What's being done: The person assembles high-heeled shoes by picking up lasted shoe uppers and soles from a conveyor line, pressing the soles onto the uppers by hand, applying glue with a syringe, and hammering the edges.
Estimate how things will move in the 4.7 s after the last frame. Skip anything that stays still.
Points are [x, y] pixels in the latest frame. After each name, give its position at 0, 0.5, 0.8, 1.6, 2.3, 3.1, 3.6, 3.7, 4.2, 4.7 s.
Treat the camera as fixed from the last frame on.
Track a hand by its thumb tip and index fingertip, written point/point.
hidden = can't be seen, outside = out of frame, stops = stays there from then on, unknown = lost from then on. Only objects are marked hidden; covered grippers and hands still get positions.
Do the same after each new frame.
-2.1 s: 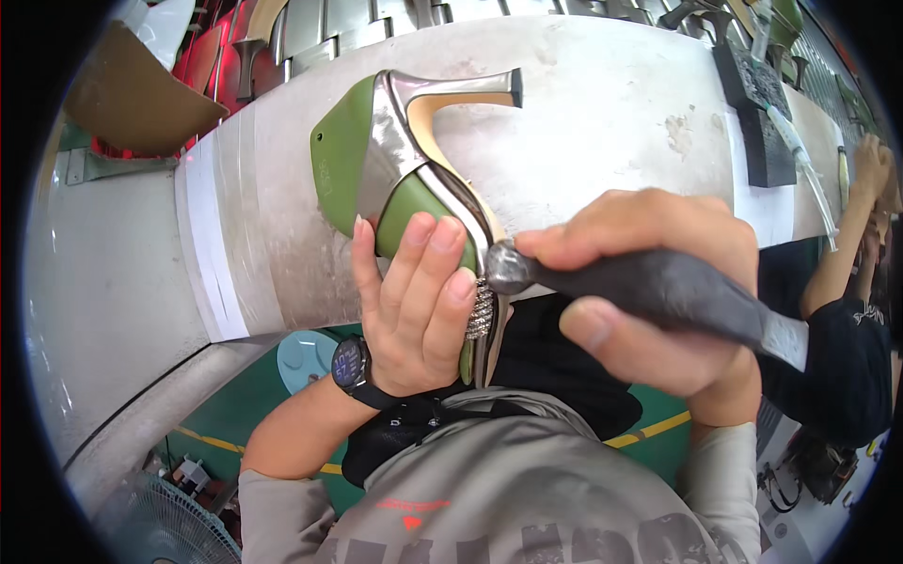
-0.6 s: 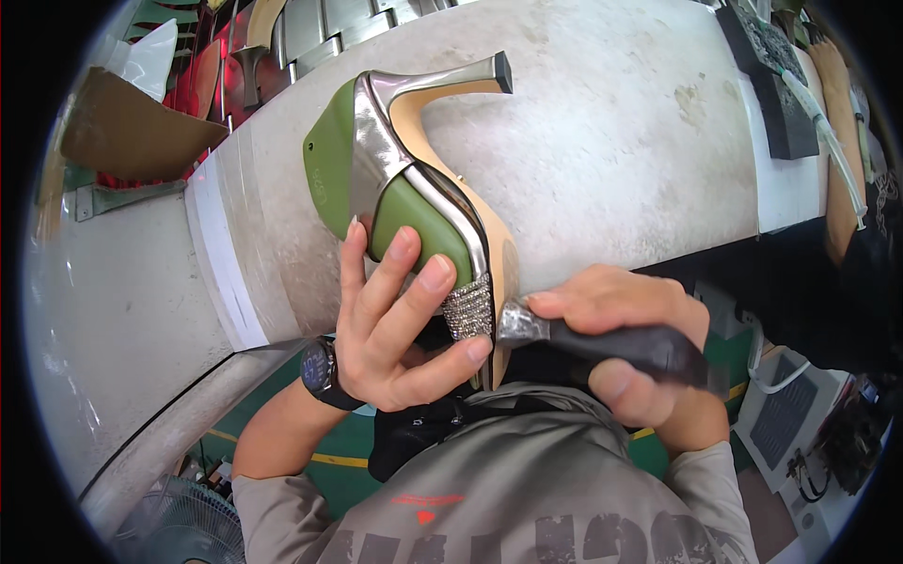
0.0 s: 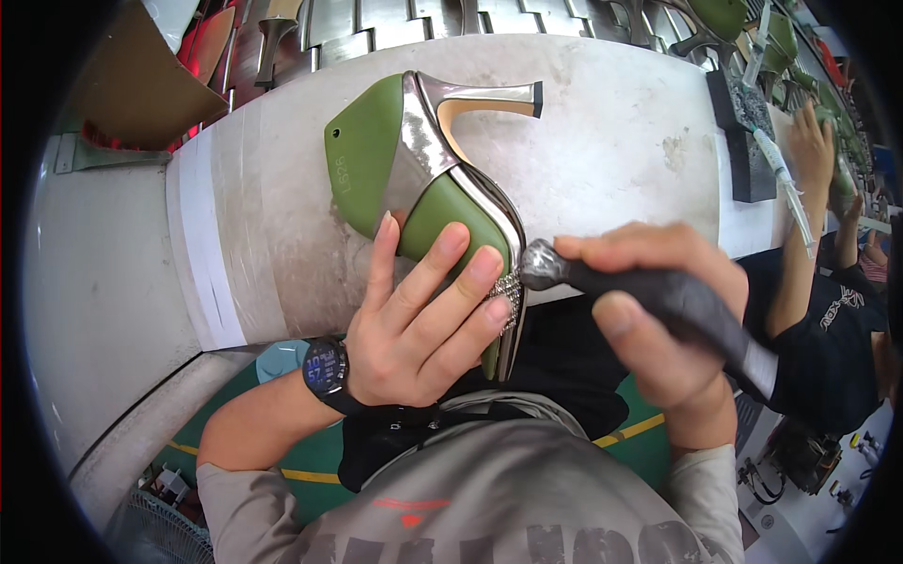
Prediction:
green lasted high-heeled shoe with rhinestone strap: [440, 204] [440, 209] [439, 204] [415, 208] [392, 195] [398, 202] [408, 214] [403, 217] [400, 209] [317, 297]
dark cobbler's hammer: [663, 296] [624, 413] [679, 394] [638, 180] [574, 98] [556, 103] [576, 128] [611, 191] [623, 246] [573, 155]
left hand: [483, 327]/[502, 309] [490, 302]/[500, 271] [514, 321]/[484, 268] [382, 100]/[379, 63] [376, 108]/[376, 73] [384, 107]/[382, 68] [390, 106]/[391, 66] [378, 104]/[383, 67] [362, 106]/[364, 69] [291, 346]/[313, 266]
right hand: [588, 298]/[595, 241] [558, 396]/[560, 359] [618, 419]/[649, 335] [559, 180]/[547, 169] [479, 123]/[477, 127] [544, 4]/[503, 49] [551, 39]/[508, 90] [611, 107]/[559, 146] [563, 191]/[558, 156] [362, 347]/[365, 232]

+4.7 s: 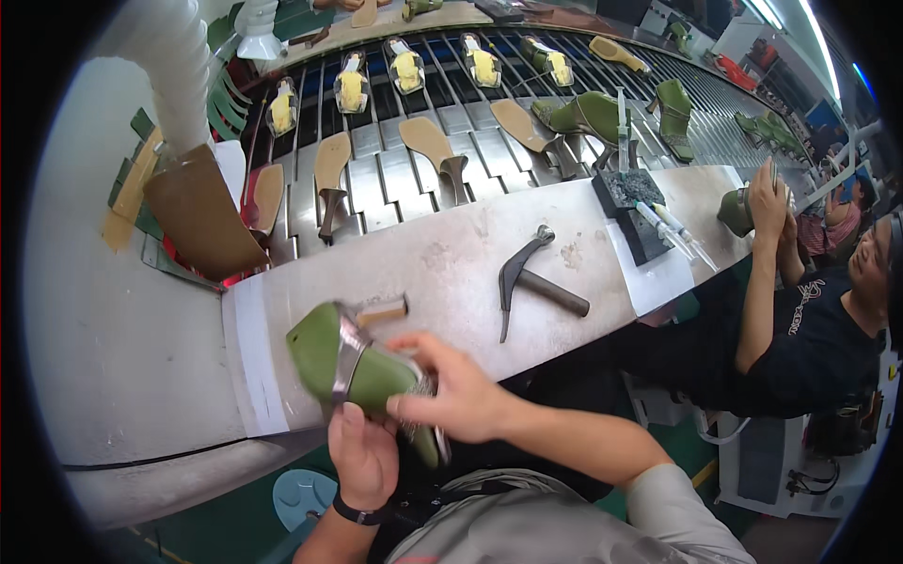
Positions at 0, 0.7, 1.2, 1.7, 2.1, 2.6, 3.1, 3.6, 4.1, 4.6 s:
green lasted high-heeled shoe with rhinestone strap: [367, 374] [270, 184] [293, 183] stops
green lasted upper with rhinestone strap: [547, 61] [547, 61] [547, 61] [547, 61] [545, 65] [530, 0] [320, 409] [302, 366] [356, 374] [365, 376]
tan sole with metallic heel: [617, 54] [617, 54] [617, 54] [604, 33] [540, 53] outside [381, 320] [410, 260] [430, 266] [430, 266]
left hand: [348, 403]/[358, 364] [284, 170]/[272, 163] [394, 313]/[376, 259] [393, 324]/[370, 264] [396, 328]/[367, 272] [384, 322]/[364, 258] [323, 424]/[290, 370] [305, 404]/[281, 340] [344, 411]/[324, 343] [348, 406]/[353, 332]
right hand: [396, 406]/[394, 339] [505, 319]/[515, 297] [631, 164]/[625, 144] [611, 57]/[609, 51] [539, 75]/[565, 62] [534, 15]/[566, 16] [359, 320]/[366, 344] [399, 260]/[397, 288] [422, 412]/[429, 395] [390, 411]/[395, 410]

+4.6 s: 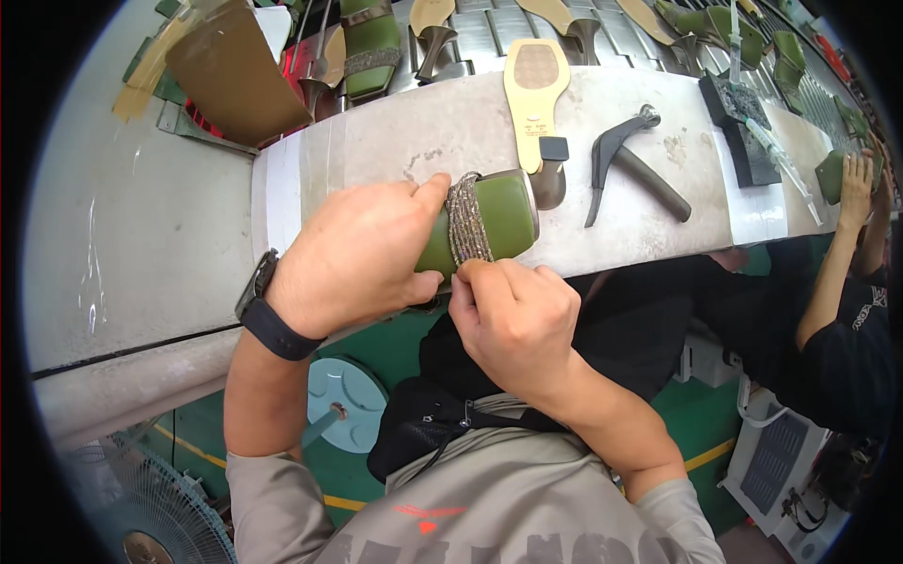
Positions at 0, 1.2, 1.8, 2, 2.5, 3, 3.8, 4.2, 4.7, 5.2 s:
green lasted upper with rhinestone strap: [440, 233] [445, 231] [412, 231] [406, 215] [440, 244] [445, 248] [446, 256] [457, 237] [353, 106] [373, 112]
left hand: [413, 268]/[434, 178] [428, 264]/[465, 161] [459, 268]/[480, 171] [448, 254]/[477, 156] [463, 270]/[487, 188] [460, 279]/[490, 184] [465, 272]/[486, 217] [461, 271]/[475, 174] [382, 153]/[388, 103] [421, 169]/[407, 110]
right hand: [464, 278]/[474, 276] [499, 270]/[514, 259] [502, 265]/[505, 257] [503, 246]/[504, 234] [514, 239]/[511, 235] [495, 241]/[494, 244] [489, 237]/[501, 250] [505, 235]/[538, 237] [578, 122]/[580, 96] [537, 136]/[548, 138]

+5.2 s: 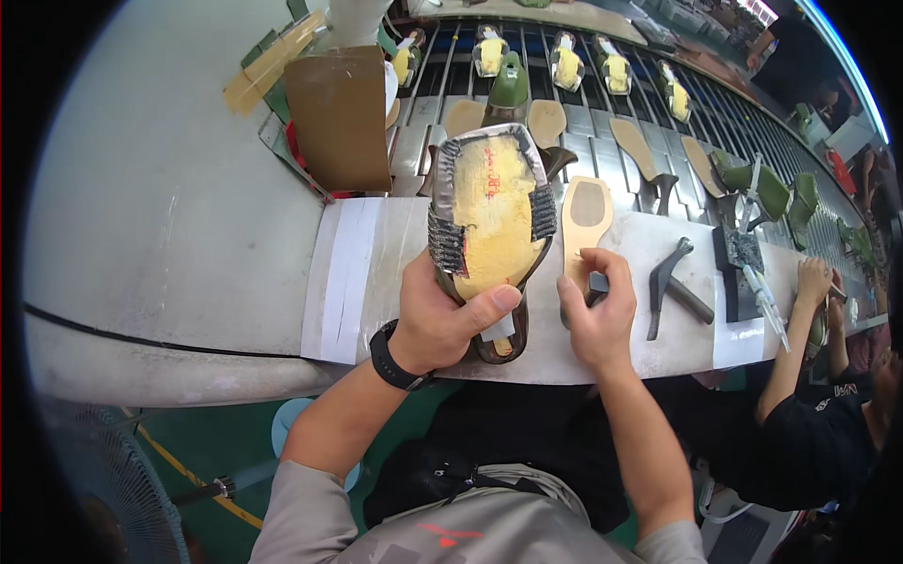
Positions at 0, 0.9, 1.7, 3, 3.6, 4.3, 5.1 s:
green lasted upper with rhinestone strap: [491, 233] [580, 313] [574, 368] [619, 324] [633, 319] [556, 374] [558, 301]
tan sole with metallic heel: [583, 247] [633, 415] [592, 419] [665, 347] [666, 360] [525, 442] [620, 309]
left hand: [514, 289]/[505, 233] [600, 238]/[621, 200] [600, 463]/[650, 320] [663, 212]/[695, 212] [664, 346]/[692, 231] [524, 370]/[519, 353] [619, 148]/[628, 139]
right hand: [579, 267]/[585, 270] [628, 419]/[595, 404] [575, 442]/[553, 440] [691, 319]/[640, 315] [677, 348]/[635, 344] [522, 463]/[535, 458] [641, 318]/[609, 334]

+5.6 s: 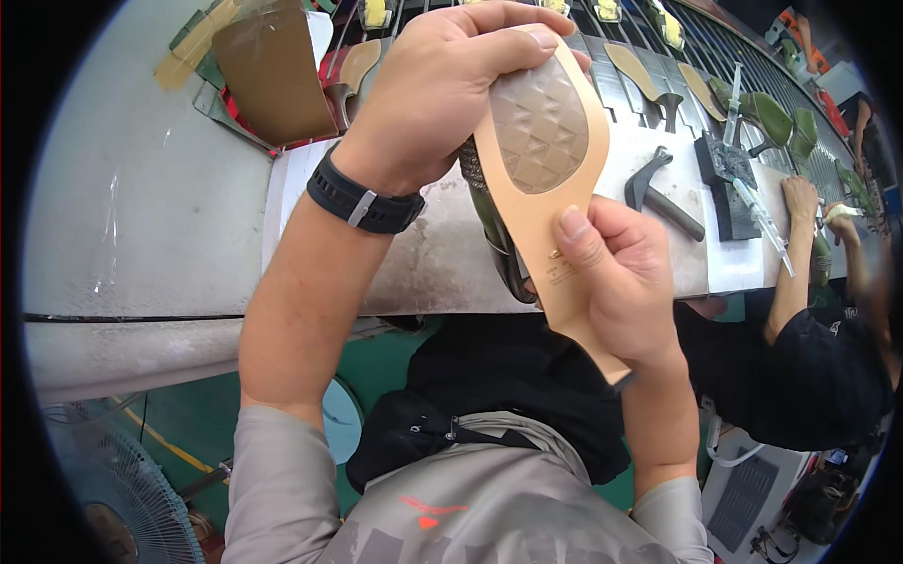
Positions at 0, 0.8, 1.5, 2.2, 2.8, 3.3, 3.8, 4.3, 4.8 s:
green lasted upper with rhinestone strap: [490, 209] [550, 261] [513, 231] [487, 228] [481, 224] [501, 258] [500, 270] [497, 263] [500, 263]
tan sole with metallic heel: [550, 204] [575, 224] [556, 284] [512, 244] [507, 231] [543, 239] [547, 250] stops
left hand: [556, 18]/[578, 31] [441, 151]/[499, 165] [483, 125]/[545, 172] [458, 121]/[543, 180] [477, 106]/[537, 159] [545, 107]/[564, 150] [558, 135]/[553, 150] [563, 138]/[556, 160] [569, 136]/[559, 161]
right hand: [567, 203]/[536, 227] [663, 309]/[640, 280] [601, 333]/[596, 276] [537, 247]/[497, 252] [527, 219]/[497, 233] [544, 184]/[594, 194] [589, 162]/[581, 185] [518, 210]/[531, 210] [521, 226]/[532, 201]

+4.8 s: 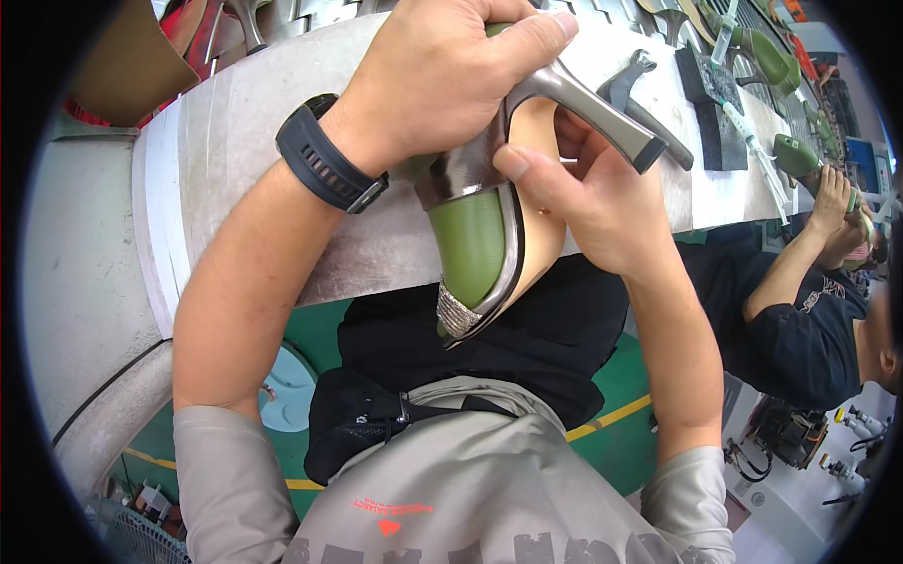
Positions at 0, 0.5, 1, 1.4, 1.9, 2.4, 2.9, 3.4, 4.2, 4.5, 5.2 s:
dark cobbler's hammer: [626, 99] [626, 99] [626, 99] [626, 99] [626, 99] [626, 99] [626, 99] [626, 99] [626, 99] [625, 105] [704, 64]
green lasted upper with rhinestone strap: [466, 211] [425, 170] [399, 139] [392, 144] [390, 161] [412, 132] [418, 135] [410, 128] [444, 106] [462, 110] [490, 143]
tan sole with metallic heel: [536, 190] [483, 147] [408, 196] [405, 202] [400, 214] [425, 189] [421, 193] [420, 218] [479, 162] [477, 164] [529, 155]
left hand: [573, 28]/[545, 63] [384, 4]/[375, 0] [396, 265]/[351, 151] [398, 272]/[354, 145] [399, 267]/[379, 158] [405, 249]/[385, 123] [407, 246]/[404, 132] [410, 247]/[414, 151] [468, 273]/[429, 122] [484, 149]/[466, 16] [478, 190]/[531, 44]
right hand: [495, 157]/[504, 118] [411, 92]/[464, 58] [423, 206]/[396, 85] [414, 228]/[392, 94] [406, 241]/[397, 118] [430, 200]/[417, 90] [435, 199]/[417, 97] [444, 210]/[430, 110] [509, 130]/[562, 15] [647, 136]/[635, 82] [656, 56]/[608, 57]

